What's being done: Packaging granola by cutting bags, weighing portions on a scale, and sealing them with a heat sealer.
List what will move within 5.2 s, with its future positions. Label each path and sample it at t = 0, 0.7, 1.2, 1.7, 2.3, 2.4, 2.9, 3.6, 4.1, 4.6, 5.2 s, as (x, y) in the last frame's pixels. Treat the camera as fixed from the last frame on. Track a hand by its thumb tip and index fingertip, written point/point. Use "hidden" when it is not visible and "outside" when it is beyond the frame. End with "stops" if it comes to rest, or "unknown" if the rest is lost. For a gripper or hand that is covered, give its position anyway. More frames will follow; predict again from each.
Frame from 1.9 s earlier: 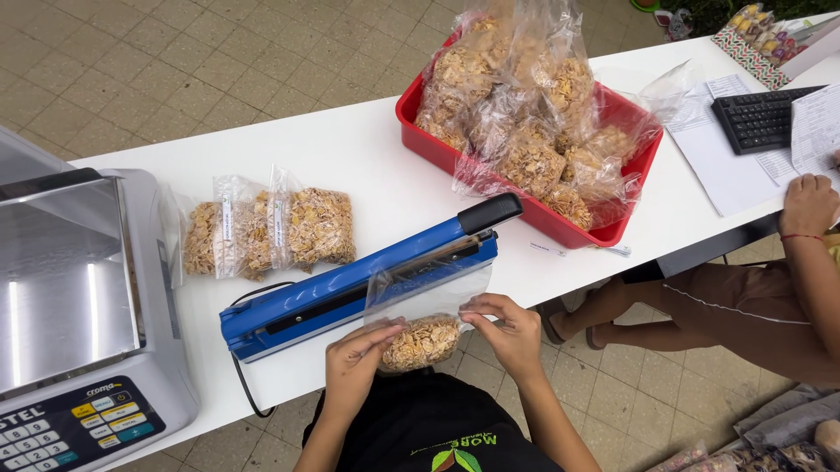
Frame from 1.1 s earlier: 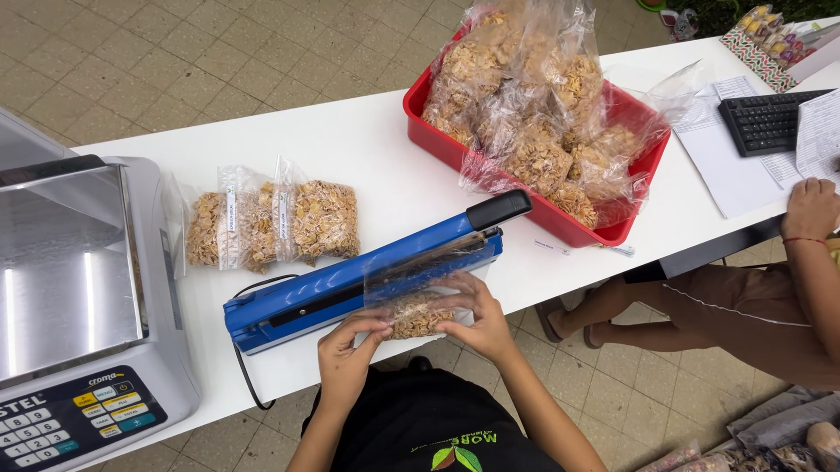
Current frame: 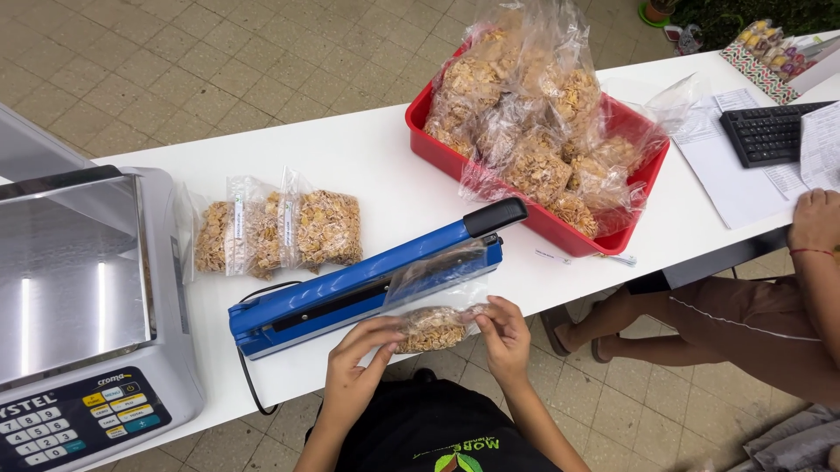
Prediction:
left hand: (392, 343)/(403, 336) (395, 344)/(381, 310) (405, 355)/(382, 315) (397, 353)/(379, 333) (420, 355)/(398, 322) (413, 352)/(396, 321) (382, 331)/(362, 312) (407, 345)/(417, 326) (393, 332)/(403, 317) (401, 331)/(401, 296) (400, 335)/(386, 289)
right hand: (478, 319)/(487, 299) (465, 348)/(473, 287) (440, 353)/(472, 286) (442, 353)/(464, 302) (440, 344)/(442, 311) (439, 341)/(440, 310) (466, 310)/(462, 305) (440, 330)/(470, 271) (457, 314)/(473, 272) (460, 308)/(452, 297) (454, 315)/(477, 252)

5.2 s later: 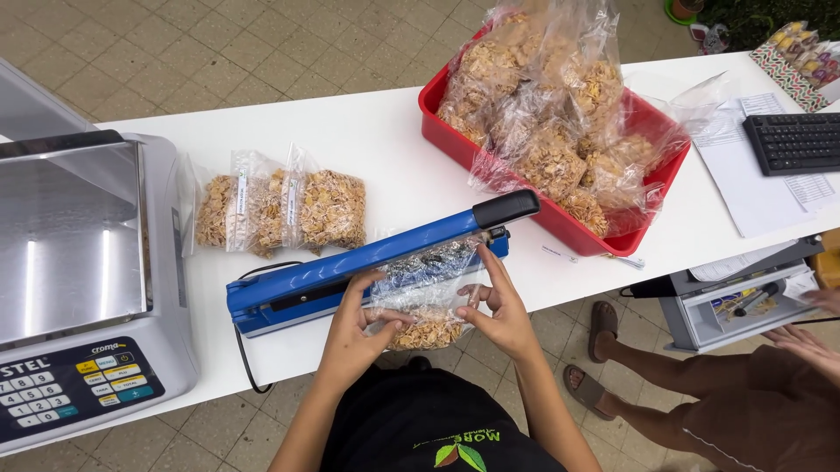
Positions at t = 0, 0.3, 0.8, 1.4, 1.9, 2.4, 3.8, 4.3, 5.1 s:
clear bag of granola: (424, 319) (422, 316) (424, 309) (425, 303) (425, 303) (423, 300) (424, 314) stops
left hand: (399, 324)/(389, 276) (391, 323)/(393, 294) (385, 316)/(382, 286) (338, 290)/(348, 277) (430, 217)/(420, 212) (442, 214)/(417, 220) (418, 239)/(442, 232) (414, 264)/(455, 244) (398, 234)/(452, 232)
right hand: (456, 307)/(483, 245) (452, 319)/(477, 253) (470, 295)/(496, 250) (431, 346)/(475, 271) (425, 343)/(445, 286) (423, 335)/(448, 285) (445, 330)/(431, 307) (441, 326)/(430, 299) (443, 327)/(432, 298)

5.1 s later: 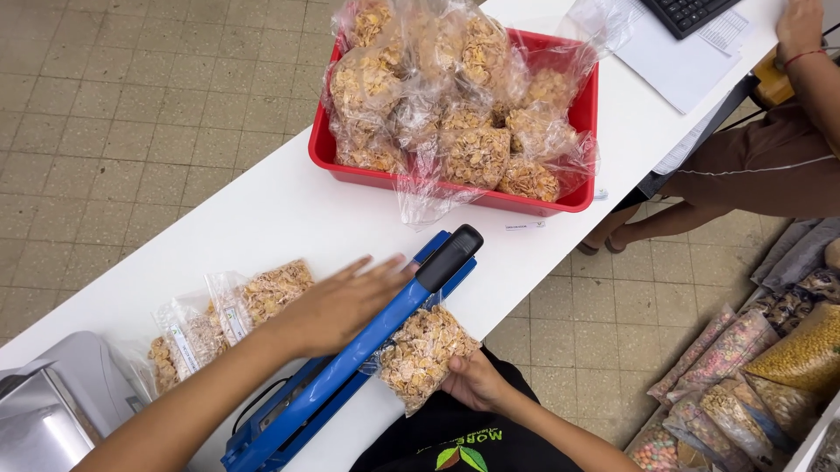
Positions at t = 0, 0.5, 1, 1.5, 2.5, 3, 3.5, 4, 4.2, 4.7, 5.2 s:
clear bag of granola: (423, 353) (423, 352) (425, 351) (424, 348) (425, 353) (424, 361) (427, 363) stops
left hand: (360, 308)/(412, 275) (408, 337)/(427, 279) (392, 310)/(413, 269) (391, 282)/(406, 260) (435, 325)/(452, 262) (428, 314)/(449, 267) (420, 304)/(451, 268) (412, 299)/(450, 268) (411, 300)/(451, 269) stops
right hand: (450, 361)/(428, 328) (450, 355)/(431, 321) (448, 357)/(430, 321) (449, 358)/(429, 325) (446, 364)/(429, 321) (446, 372)/(426, 334) (449, 377)/(460, 392) (452, 380)/(458, 395) (453, 378)/(435, 349) (451, 378)/(452, 376) (450, 372)/(464, 382)

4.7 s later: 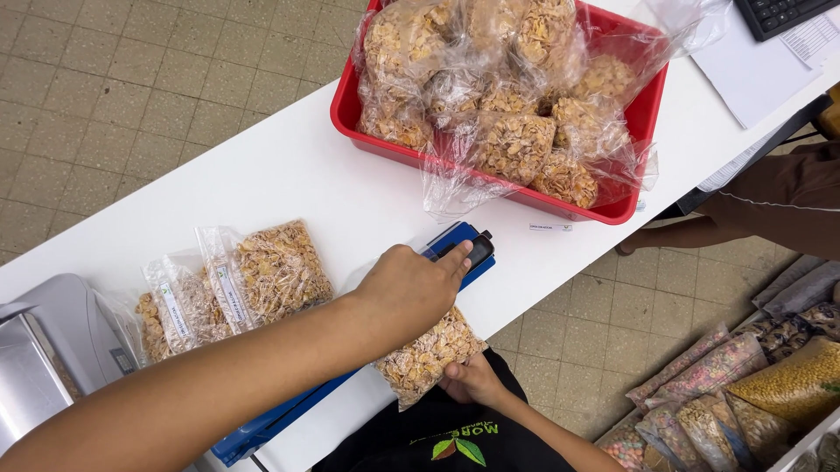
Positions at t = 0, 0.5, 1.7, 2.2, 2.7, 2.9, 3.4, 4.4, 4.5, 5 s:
clear bag of granola: (428, 354) (427, 349) (424, 324) (424, 324) (426, 327) (427, 328) (427, 328) (450, 347) (453, 356) (452, 343)
left hand: (426, 293)/(464, 259) (422, 293)/(465, 255) (436, 282)/(445, 249) (435, 251)/(453, 241) (428, 251)/(434, 245) (424, 248)/(429, 243) (419, 249)/(426, 237) (454, 469)/(422, 462) outside/(392, 467) (419, 375)/(427, 359)
right hand: (447, 366)/(447, 363) (445, 359)/(457, 370) (449, 346)/(434, 313) (449, 346)/(437, 310) (446, 342)/(437, 323) (447, 341)/(444, 330) (447, 345)/(434, 324) (480, 371)/(462, 318) (484, 377)/(465, 327) (483, 363)/(457, 305)

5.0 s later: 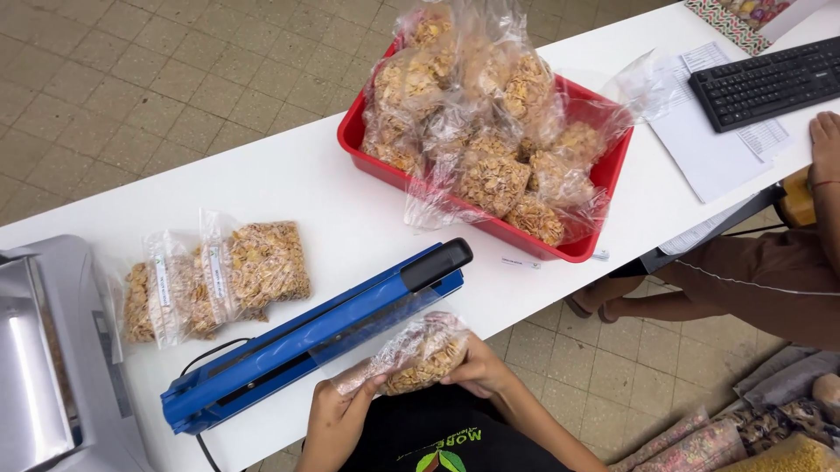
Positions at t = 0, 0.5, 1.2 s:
clear bag of granola: (415, 357) (426, 339) (445, 337)
left hand: (378, 379)/(389, 367) (400, 356)/(408, 353) (428, 375)/(429, 364)
right hand: (442, 381)/(426, 324) (476, 328)/(482, 315) (517, 272)/(518, 259)

